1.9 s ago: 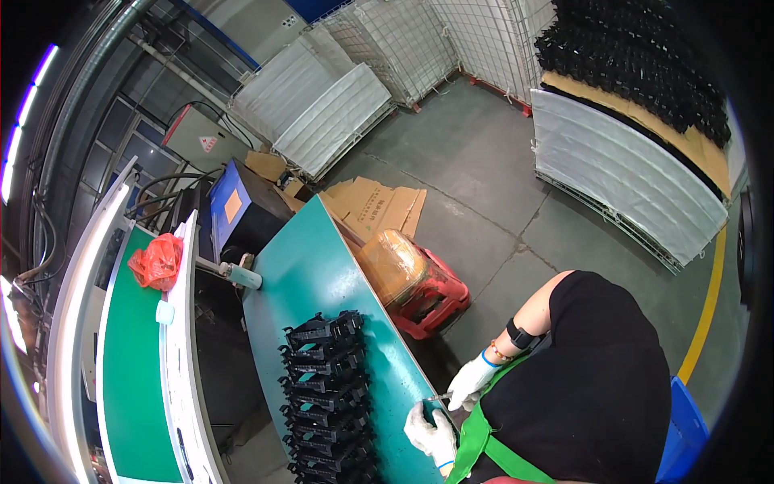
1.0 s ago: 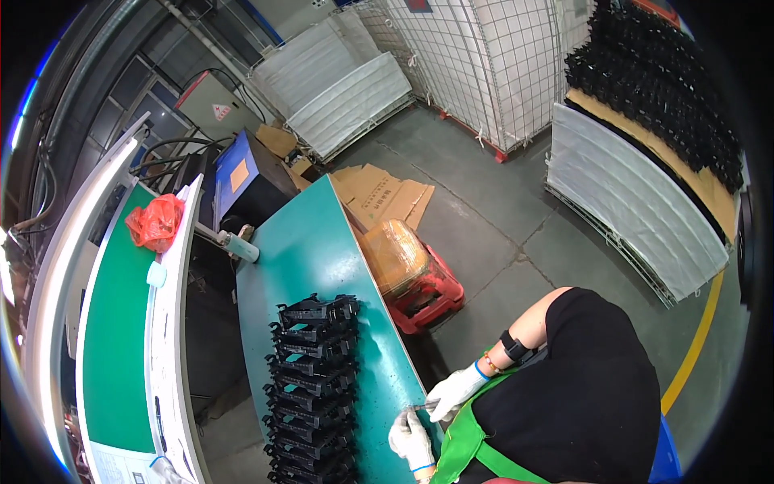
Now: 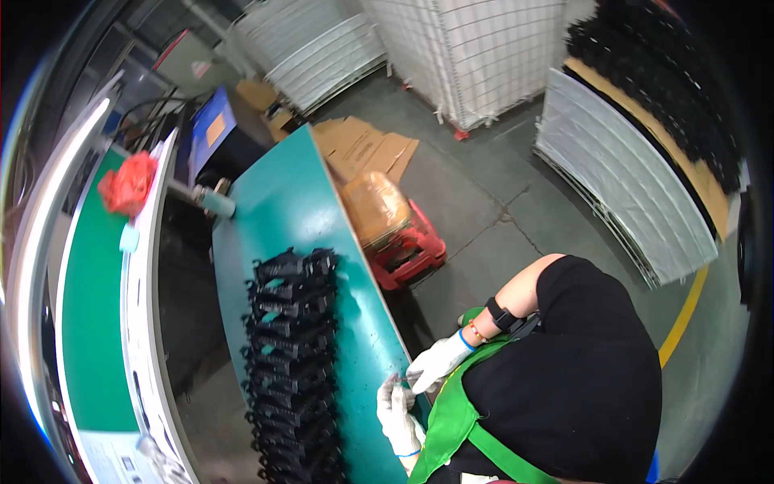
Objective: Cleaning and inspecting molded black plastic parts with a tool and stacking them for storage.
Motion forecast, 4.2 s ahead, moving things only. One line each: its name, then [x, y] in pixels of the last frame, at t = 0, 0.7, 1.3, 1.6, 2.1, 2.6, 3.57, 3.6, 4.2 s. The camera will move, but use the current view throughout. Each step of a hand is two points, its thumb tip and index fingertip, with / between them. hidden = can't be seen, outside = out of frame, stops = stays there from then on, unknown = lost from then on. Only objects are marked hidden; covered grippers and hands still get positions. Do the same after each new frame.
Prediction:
small metal cutting pliers: [410, 387] [401, 398] [414, 419] [410, 418] [403, 480] [402, 482] outside [401, 483] outside
left hand: [399, 384]/[400, 374] outside outside outside outside outside outside outside outside
right hand: [417, 391]/[417, 385] [415, 392]/[403, 382] [427, 416]/[412, 413] [422, 414]/[409, 414] [410, 473]/outside [403, 475]/outside [406, 477]/outside [403, 476]/outside [387, 478]/[378, 482]

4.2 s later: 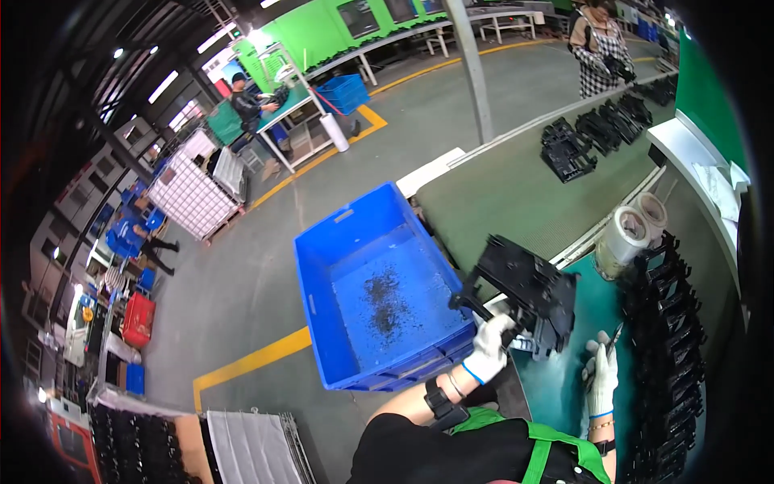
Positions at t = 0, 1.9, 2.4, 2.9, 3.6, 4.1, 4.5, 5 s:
small metal cutting pliers: [614, 336] [612, 474] [606, 480] [598, 482] outside [606, 460] [575, 399] [573, 394]
black molded plastic frame: [514, 284] [589, 361] [584, 360] [567, 358] [562, 352] [559, 361] stops
black molded plastic frame: [553, 318] [600, 449] [596, 451] [602, 456] [603, 465] [627, 470] stops
left hand: [511, 321]/[518, 320] [569, 350]/[574, 333] [576, 343]/[583, 329] [567, 335]/[583, 318] [560, 337]/[577, 319] [558, 342]/[572, 321] stops
right hand: [597, 354]/[603, 339] [664, 320]/[685, 316] [597, 473]/[615, 470] [585, 476]/[600, 474] [586, 483]/[597, 483] [598, 467]/[620, 453] [569, 418]/[585, 408] [573, 416]/[583, 406]

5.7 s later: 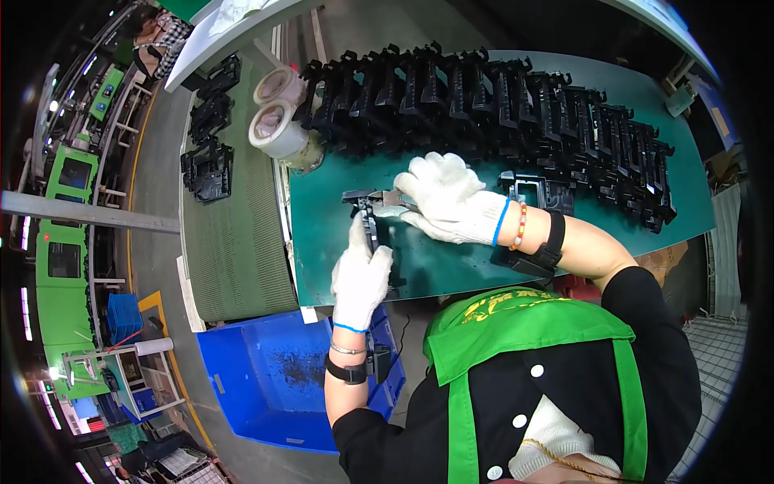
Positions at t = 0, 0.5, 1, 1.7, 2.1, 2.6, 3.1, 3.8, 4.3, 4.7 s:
small metal cutting pliers: [395, 198] [404, 200] [452, 233] [452, 228] [484, 231] [541, 259] [700, 339] [668, 227] [674, 267] hidden
black molded plastic frame: [365, 224] [374, 226] [396, 244] [394, 242] [395, 240] [436, 233] [689, 252] [670, 184] [675, 191] [675, 191]
black molded plastic frame: [541, 197] [541, 197] [541, 197] [541, 197] [541, 197] [581, 213] [713, 287] [672, 197] [682, 199] [682, 199]
left hand: [385, 249]/[356, 214] [394, 251]/[367, 214] [440, 251]/[414, 216] [439, 252]/[417, 217] [439, 253]/[415, 216] [449, 278]/[434, 223] [670, 280]/[685, 223] [665, 194]/[661, 180] [625, 213]/[636, 184] [635, 272]/[652, 230]
right hand: [407, 217]/[406, 190] [420, 221]/[423, 198] [445, 244]/[448, 253] [439, 233]/[443, 243] [476, 256]/[473, 246] [554, 271]/[544, 246] [680, 324]/[690, 317] [661, 228]/[670, 214] [667, 263]/[675, 251] [529, 248]/[523, 235]

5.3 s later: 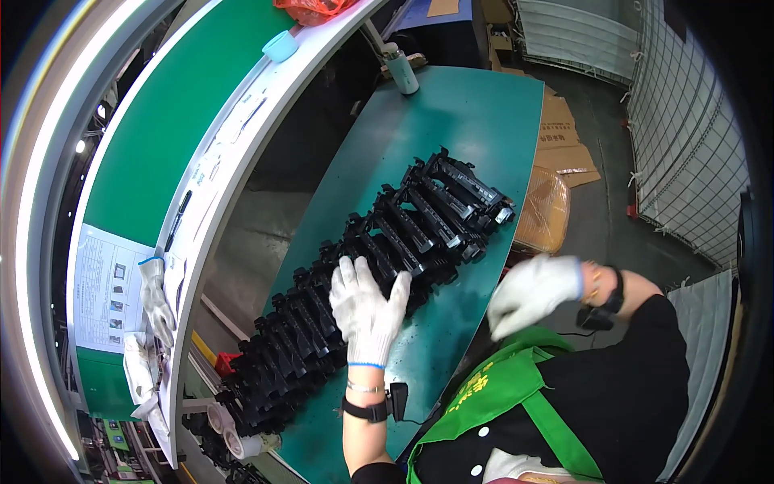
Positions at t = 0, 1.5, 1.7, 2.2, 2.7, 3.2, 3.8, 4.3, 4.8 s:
stack of nested black plastic frames: [428, 230] [410, 245] [409, 248] [413, 235] [408, 235] [405, 243] [410, 254] [414, 252] [489, 312]
left hand: [401, 276]/[359, 261] [342, 281]/[305, 280] [333, 286]/[320, 288] [357, 264]/[357, 269] [352, 263]/[352, 267] [353, 260]/[357, 262] [356, 281]/[362, 279] [365, 292]/[364, 288] [448, 351]/[446, 328]
right hand: [500, 337]/[502, 325] [439, 203]/[453, 187] [442, 193]/[456, 182] [454, 182]/[457, 180] [456, 188]/[469, 189] [444, 187]/[452, 196] [438, 195]/[447, 199] [454, 207]/[456, 205] [583, 320]/[579, 292]

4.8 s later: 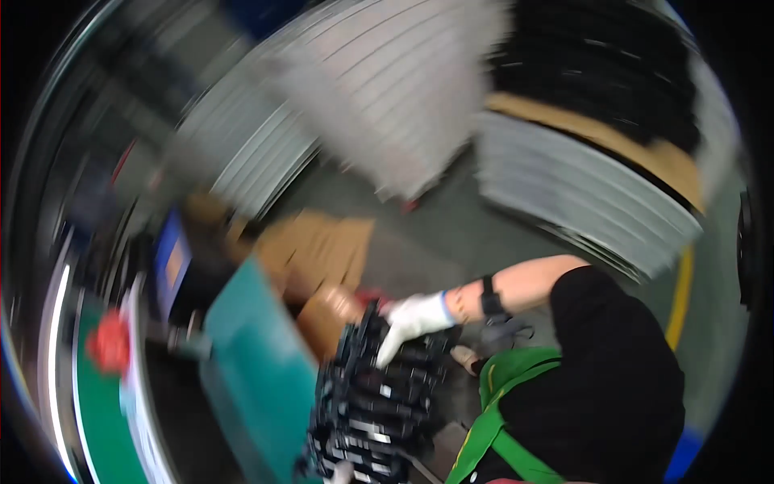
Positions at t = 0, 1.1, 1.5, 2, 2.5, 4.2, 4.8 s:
stack of nested black plastic frames: [375, 405] [596, 215] [595, 87] [560, 39] [554, 49] [558, 48] [560, 44]
left hand: [347, 462]/[344, 449] [571, 182]/[568, 177] [559, 46]/[559, 49] [529, 4]/[530, 8] [528, 15]/[525, 18] [554, 29]/[552, 19] [563, 31]/[564, 18]
right hand: [387, 360]/[379, 342] [653, 203]/[647, 209] [644, 74]/[639, 77] [591, 21]/[592, 29] [581, 28]/[583, 38] [580, 26]/[594, 43] [581, 25]/[592, 44]

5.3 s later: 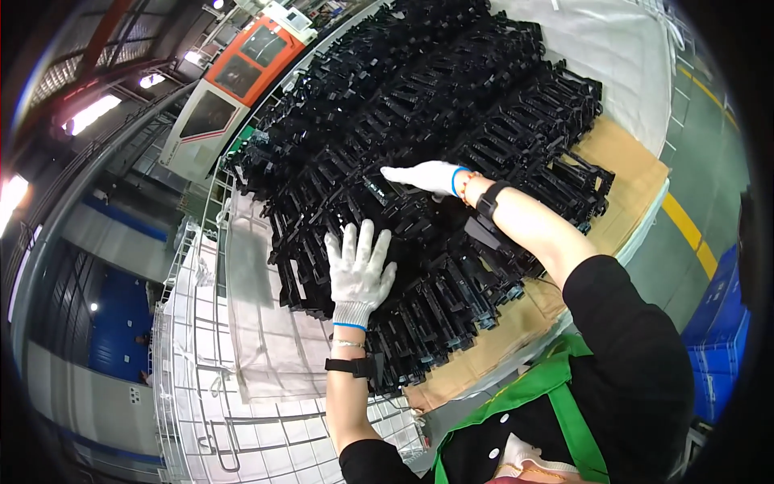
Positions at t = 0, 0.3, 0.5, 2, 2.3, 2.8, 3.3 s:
stack of nested black plastic frames: [363, 232] [385, 208] [382, 206] [351, 243] [351, 243] [351, 243] hidden
left hand: [391, 265]/[386, 233] [422, 256]/[418, 222] [416, 273]/[411, 243] [542, 456]/[528, 452] outside/[583, 483] unknown
right hand: [384, 175]/[404, 183] [424, 155]/[420, 170] [419, 173]/[418, 167] unknown

